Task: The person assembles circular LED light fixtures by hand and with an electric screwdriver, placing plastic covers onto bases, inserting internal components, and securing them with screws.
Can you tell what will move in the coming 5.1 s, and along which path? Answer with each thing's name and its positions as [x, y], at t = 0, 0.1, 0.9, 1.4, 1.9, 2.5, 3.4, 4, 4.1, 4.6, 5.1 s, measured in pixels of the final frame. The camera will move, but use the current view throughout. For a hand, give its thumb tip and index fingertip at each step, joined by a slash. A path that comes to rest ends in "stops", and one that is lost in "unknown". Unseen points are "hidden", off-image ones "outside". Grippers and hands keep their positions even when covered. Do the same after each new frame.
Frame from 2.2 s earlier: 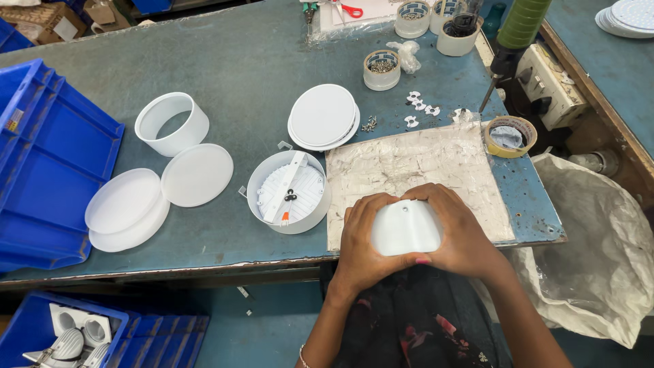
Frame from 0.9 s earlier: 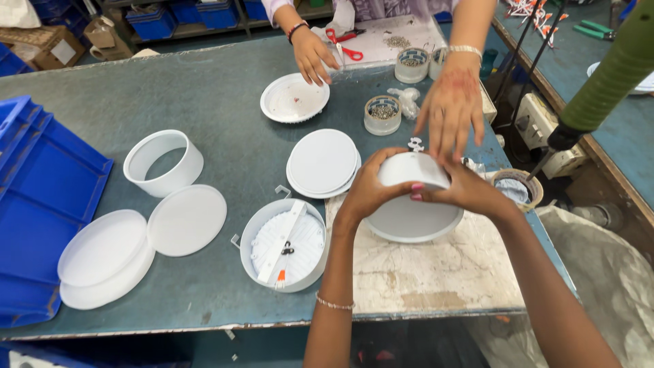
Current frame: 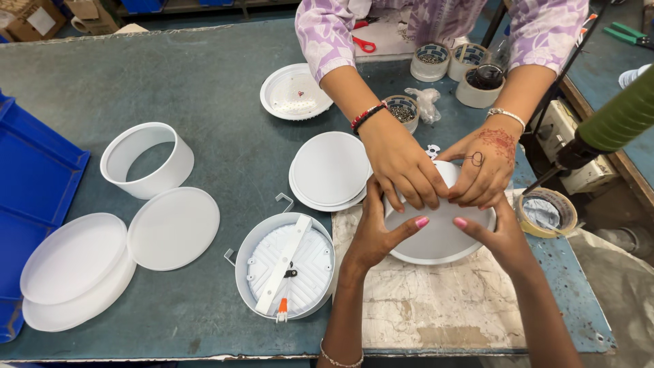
white round light fixture housing: [437, 215] [434, 218] [425, 171] stops
left hand: [425, 222]/[389, 171] [422, 221]/[391, 170] [353, 188]/[366, 166] [334, 190]/[350, 176] [335, 190]/[350, 182] [337, 190]/[350, 183] [344, 188]/[356, 184] [347, 188]/[357, 185] stops
right hand: [461, 224]/[469, 197] [476, 217]/[476, 199] [495, 215]/[494, 197] [508, 206]/[509, 193] [505, 214]/[495, 206] [513, 217]/[507, 205] [509, 210]/[507, 207] [502, 211]/[502, 208] [502, 211]/[502, 209] [500, 210]/[501, 209] [496, 211]/[500, 209]

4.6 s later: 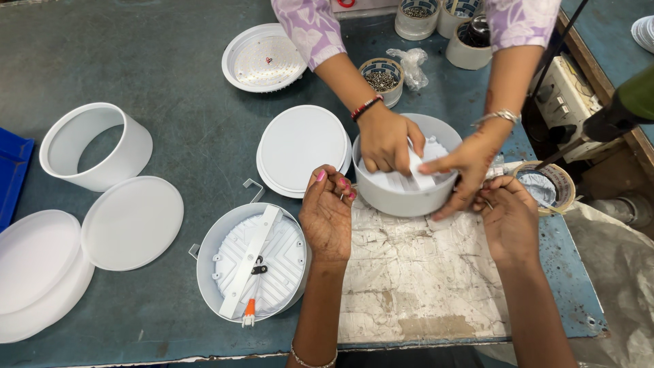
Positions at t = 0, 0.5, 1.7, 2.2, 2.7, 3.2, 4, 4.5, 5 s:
left hand: [320, 174]/[331, 169] [321, 175]/[331, 172] [357, 181]/[361, 183] [358, 176]/[363, 177] [362, 179]/[364, 170] [373, 181]/[365, 180] [415, 229]/[414, 226] [423, 229]/[421, 220] [420, 228]/[419, 222]
right hand: [493, 188]/[494, 186] [489, 189]/[493, 186] [473, 195]/[475, 195] [470, 197]/[472, 196] [467, 199]/[469, 197] [467, 199]/[469, 198] [434, 226]/[423, 227] [437, 218]/[425, 225] [436, 218]/[425, 226]

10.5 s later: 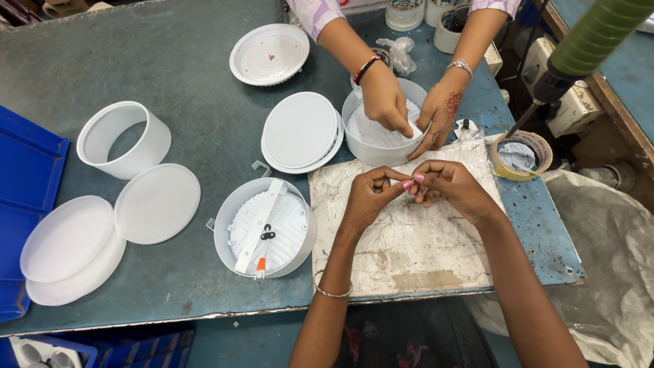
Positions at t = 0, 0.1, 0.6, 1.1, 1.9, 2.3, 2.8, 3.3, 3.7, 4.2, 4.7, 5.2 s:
green electric screwdriver: [590, 43] [590, 43] [590, 43] [590, 43] [590, 43] [590, 43] [590, 43] [590, 43] [590, 43] [590, 43] [590, 43] [648, 33]
small metal screw: [413, 180] [412, 180] [412, 179] [413, 180] [414, 179] [414, 178] [404, 177] [406, 180] [409, 177] [403, 172] [385, 170] [411, 188]
left hand: [407, 184]/[407, 181] [408, 183]/[407, 181] [408, 183]/[407, 180] [407, 183]/[408, 181] [408, 183]/[407, 181] [408, 183]/[408, 179] [404, 184]/[398, 174] [403, 187]/[399, 178] [411, 184]/[403, 174] [401, 177]/[397, 172] [385, 171]/[387, 174] [411, 191]/[407, 190]
right hand: [421, 175]/[414, 185] [421, 174]/[414, 184] [421, 174]/[414, 183] [421, 174]/[414, 182] [421, 174]/[414, 182] [420, 173]/[414, 182] [412, 172]/[406, 182] [413, 174]/[408, 184] [412, 172]/[414, 181] [410, 171]/[407, 177] [560, 41]/outside outside

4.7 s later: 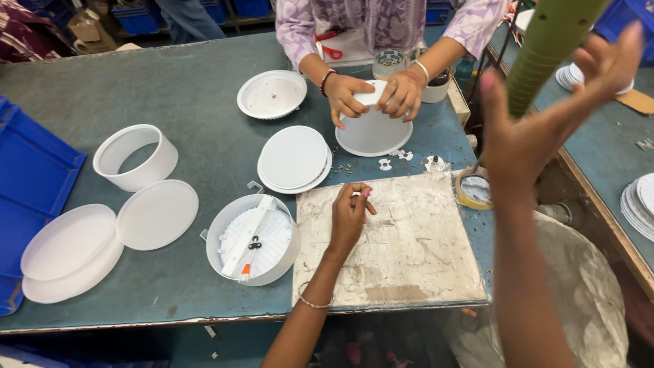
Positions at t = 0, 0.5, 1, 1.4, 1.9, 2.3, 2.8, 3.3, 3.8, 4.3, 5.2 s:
white round light fixture housing: [373, 121] [373, 121] [373, 121] [373, 121] [373, 121] [373, 121] [373, 121] [373, 121] [373, 121] [404, 140] [396, 130]
green electric screwdriver: [542, 56] [541, 92] [549, 164] [551, 223] [543, 209] [526, 148] [532, 165] [522, 42] [519, 32] [520, 44] [503, 42]
small metal screw: [369, 189] [395, 205] [435, 241] [429, 274] [457, 251] [446, 208] [433, 213] [429, 170] [430, 177] [428, 182] [407, 133]
left hand: [369, 190]/[370, 193] [390, 208]/[387, 208] [426, 265]/[427, 254] [432, 318]/[431, 305] [460, 296]/[449, 285] [431, 202]/[423, 199] [412, 171]/[403, 172] [413, 131]/[410, 129] [403, 146]/[417, 132] [400, 150]/[414, 138] [421, 161]/[403, 128]
right hand: [488, 92]/[598, 63] [591, 52]/[556, 49] [644, 157]/[553, 146] [650, 229]/[583, 210] [582, 208]/[552, 202] [563, 156]/[549, 157] [565, 122]/[566, 140] outside/[499, 14] [485, 3]/[472, 21] outside/[483, 22] [450, 1]/[451, 21]

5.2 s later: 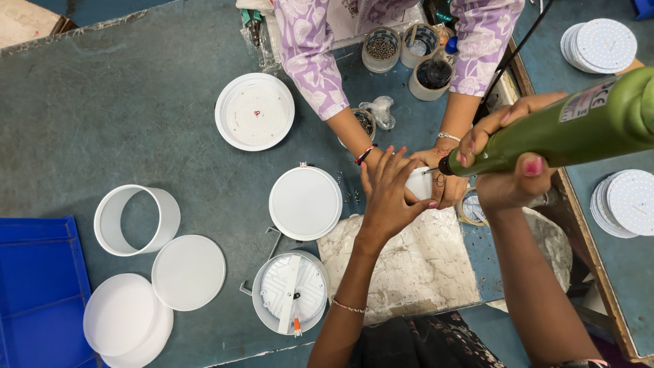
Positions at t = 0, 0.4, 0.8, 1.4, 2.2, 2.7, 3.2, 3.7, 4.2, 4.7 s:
white round light fixture housing: [418, 184] [417, 183] [418, 182] [422, 199] [417, 182] stops
green electric screwdriver: [557, 131] [550, 125] [552, 120] [592, 186] [569, 202] [569, 202] [569, 202] [574, 212] [579, 219] [574, 243]
small metal screw: [424, 173] [422, 172] [423, 171] [428, 186] hidden hidden hidden hidden hidden hidden
left hand: [439, 206]/[418, 161] [437, 205]/[417, 161] [439, 205]/[417, 159] [427, 204]/[419, 170] [413, 220]/[363, 188] [359, 204]/[355, 196] [356, 193]/[354, 192] [351, 191]/[351, 191] [357, 181]/[360, 180] [383, 223]/[386, 216]
right hand: [531, 159]/[512, 124] [519, 149]/[503, 119] [521, 150]/[497, 120] [631, 220]/[576, 183] [624, 308]/[629, 262] [407, 252]/[409, 247] [511, 238]/[542, 218] [528, 202]/[581, 186] [534, 210]/[576, 199] [627, 276]/[605, 220]

